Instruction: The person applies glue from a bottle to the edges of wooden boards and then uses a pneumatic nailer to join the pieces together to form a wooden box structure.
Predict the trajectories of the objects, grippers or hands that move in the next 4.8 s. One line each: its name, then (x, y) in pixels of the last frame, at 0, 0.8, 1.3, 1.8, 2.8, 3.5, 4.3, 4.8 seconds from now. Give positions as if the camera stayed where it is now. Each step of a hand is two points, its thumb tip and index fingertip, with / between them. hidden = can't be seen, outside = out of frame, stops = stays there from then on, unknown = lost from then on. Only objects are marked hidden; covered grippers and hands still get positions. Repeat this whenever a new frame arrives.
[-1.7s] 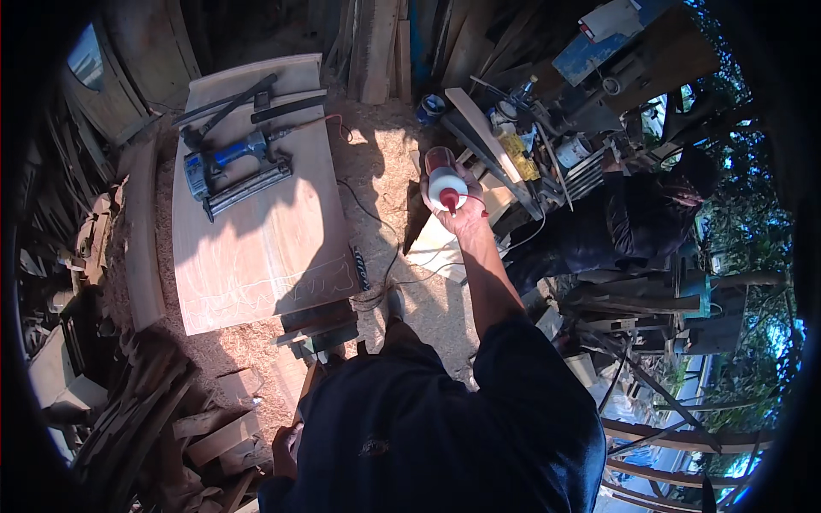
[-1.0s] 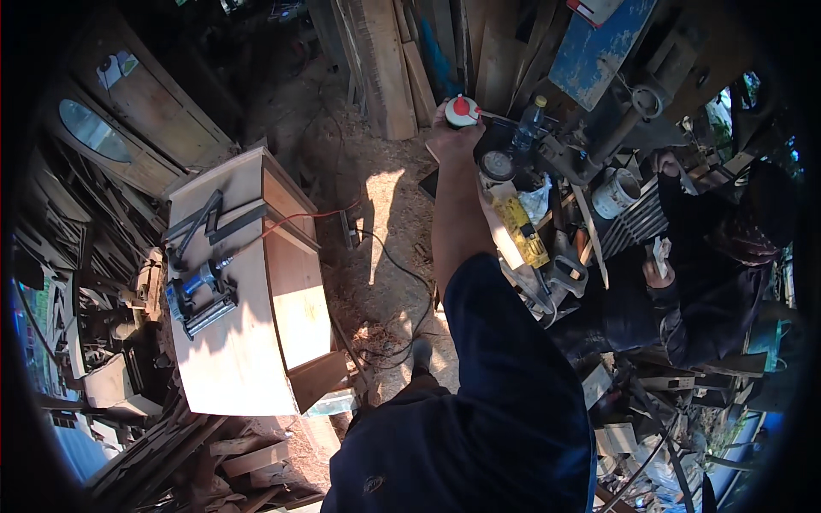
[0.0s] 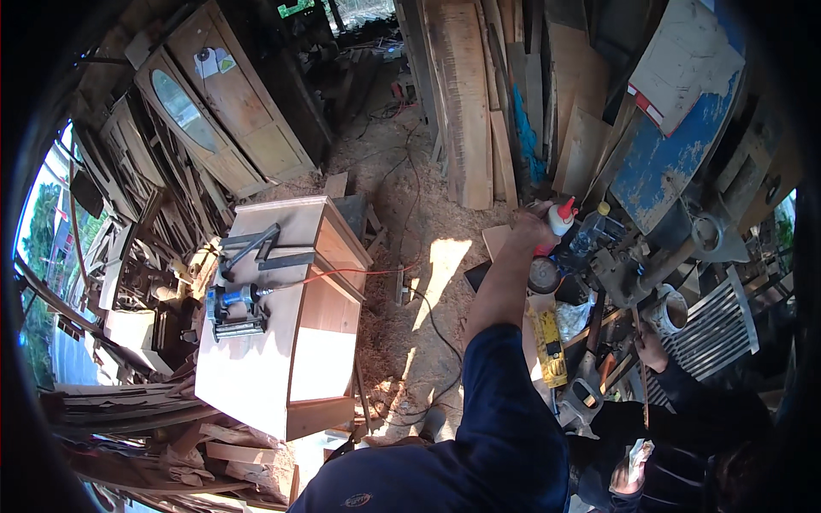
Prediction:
narrow wooden board: hidden (276, 504) (178, 427) (220, 392) (242, 391) (243, 399) stops
left hand: (283, 440)/(286, 453) (276, 507)/outside (190, 448)/(205, 415) (193, 399)/(199, 394) (204, 376)/(206, 374) (261, 422)/(251, 383) (270, 420)/(267, 386) (269, 421)/(266, 386)
right hand: (564, 238)/(559, 210) (557, 213)/(543, 192) (233, 467)/(219, 425) (269, 421)/(247, 394) (283, 426)/(262, 399) (298, 388)/(298, 358) (301, 416)/(304, 393) (301, 437)/(285, 413)

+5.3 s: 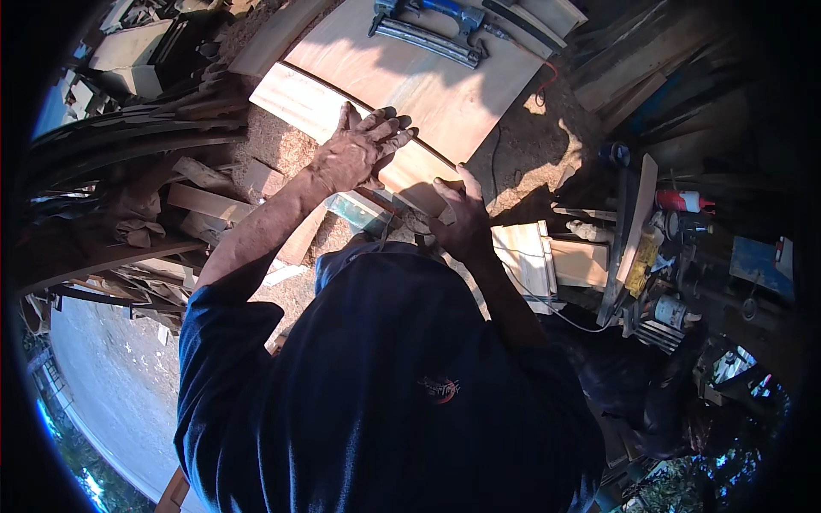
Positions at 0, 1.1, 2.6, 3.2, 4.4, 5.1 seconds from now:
narrow wooden board: (355, 137) (363, 139) (371, 134) (378, 139) (369, 141) (362, 140)
left hand: (377, 181)/(414, 126) (404, 209)/(439, 171) (414, 215)/(426, 177) (414, 215)/(433, 176) (408, 220)/(436, 178) (409, 223)/(435, 181)
right hand: (429, 217)/(437, 179) (440, 193)/(455, 171) (423, 216)/(431, 192) (422, 224)/(458, 175) (426, 200)/(450, 185) (429, 203)/(448, 183)

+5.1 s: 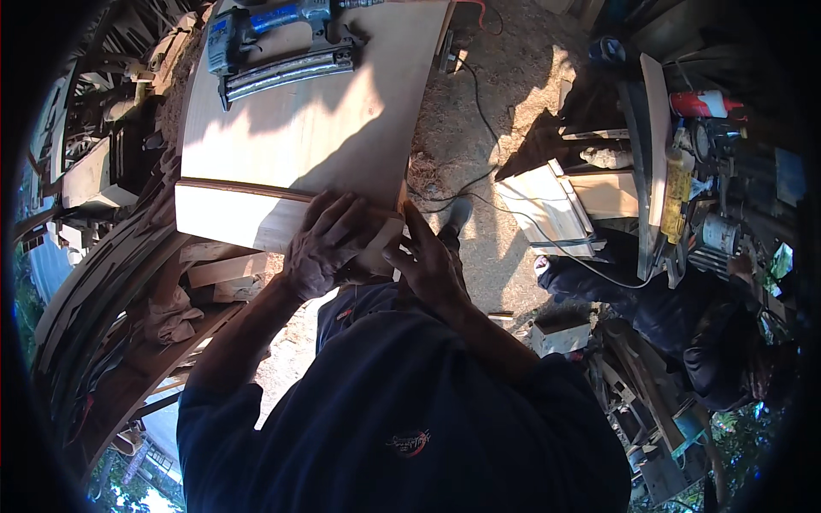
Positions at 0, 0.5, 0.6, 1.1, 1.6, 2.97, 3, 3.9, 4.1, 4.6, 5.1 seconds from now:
narrow wooden board: (285, 222) (280, 225) (282, 226) (280, 223) (277, 228) (287, 214) (286, 215) (297, 210) stops
blue pneumatic nailer: (280, 44) (280, 44) (280, 44) (280, 44) (280, 44) (459, 255) (456, 255) (433, 247) (432, 251) (431, 252) (421, 286)
left hand: (371, 282)/(377, 228) (362, 290)/(383, 228) (363, 287)/(383, 230) (368, 258)/(377, 237) (370, 280)/(381, 231) (376, 257)/(398, 221) (377, 256)/(398, 221) (386, 270)/(399, 220) (384, 269)/(398, 220) (388, 271)/(405, 221) (376, 257)/(392, 220)
right hand: (387, 248)/(405, 204) (386, 260)/(406, 211) (385, 264)/(409, 214) (376, 280)/(409, 208) (423, 115)/(428, 71) (497, 297)/(496, 239) (487, 301)/(491, 247) (467, 286)/(463, 230) (470, 288)/(465, 234) (476, 279)/(478, 251) (459, 328)/(448, 257)

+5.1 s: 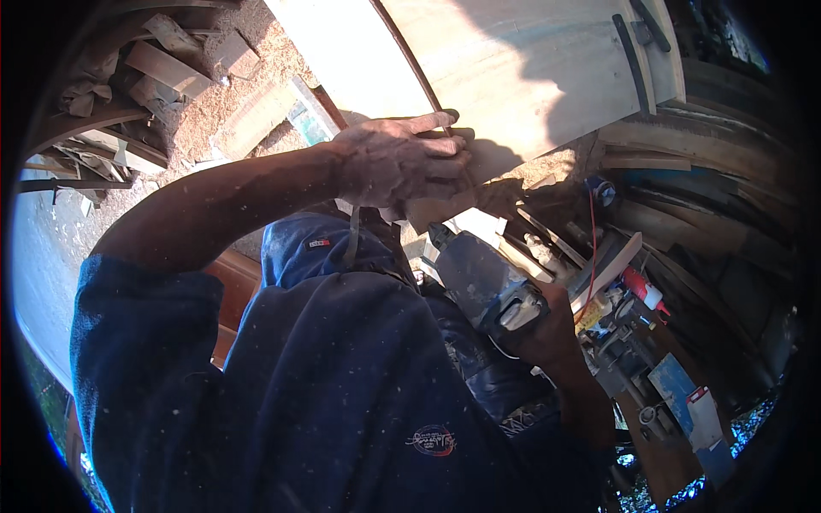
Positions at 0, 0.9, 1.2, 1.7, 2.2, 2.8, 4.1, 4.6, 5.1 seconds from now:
narrow wooden board: (378, 87) (383, 85) (381, 80) (386, 97) (395, 85) (401, 78) (395, 67) (392, 69) (393, 54)
blue pneumatic nailer: (488, 282) (474, 287) (491, 285) (526, 243) (542, 240) (544, 238) (523, 206) (533, 158) (526, 157)
left hand: (399, 198)/(452, 186) (400, 198)/(455, 185) (424, 193)/(471, 165) (368, 96)/(310, 70) (396, 91)/(397, 77) (411, 91)/(409, 73) (408, 84)/(410, 65) (403, 88)/(408, 71) (414, 88)/(410, 70)
right hand: (473, 331)/(495, 266) (465, 330)/(486, 267) (480, 321)/(503, 266) (506, 288)/(534, 246) (529, 281)/(546, 243) (533, 280)/(553, 243) (514, 244)/(531, 209) (530, 194)/(539, 167) (525, 193)/(534, 165)

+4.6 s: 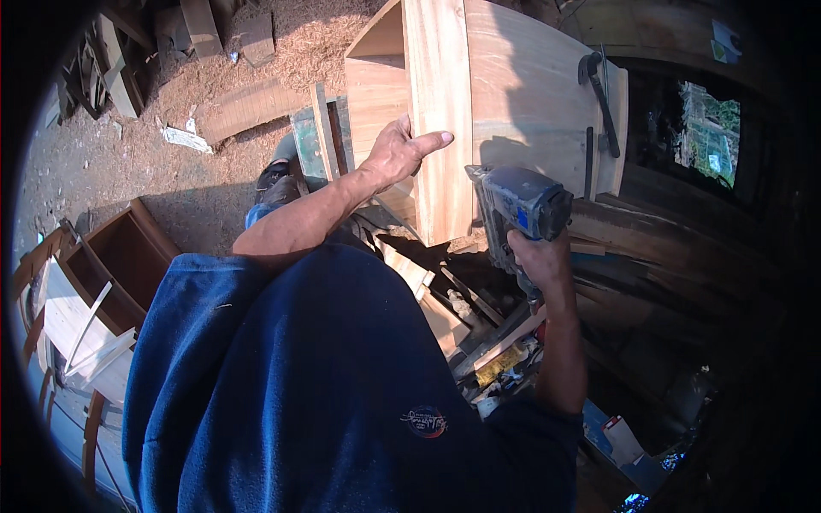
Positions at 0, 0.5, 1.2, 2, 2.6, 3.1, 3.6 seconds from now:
narrow wooden board: (440, 118) (441, 107) (437, 108) (437, 89) (434, 80) (433, 75) (440, 104)
blue pneumatic nailer: (520, 209) (517, 207) (513, 208) (546, 162) stops
left hand: (449, 136)/(444, 124) (453, 138)/(441, 122) (395, 2)/outside (410, 10)/(414, 6) (408, 16)/(416, 11) (392, 61)/(378, 41) (442, 63)/(439, 58)
right hand: (511, 233)/(515, 217) (509, 231)/(514, 214) (504, 236)/(520, 215) (420, 79)/(482, 48) (404, 30)/outside (410, 31)/outside (413, 30)/(454, 1)

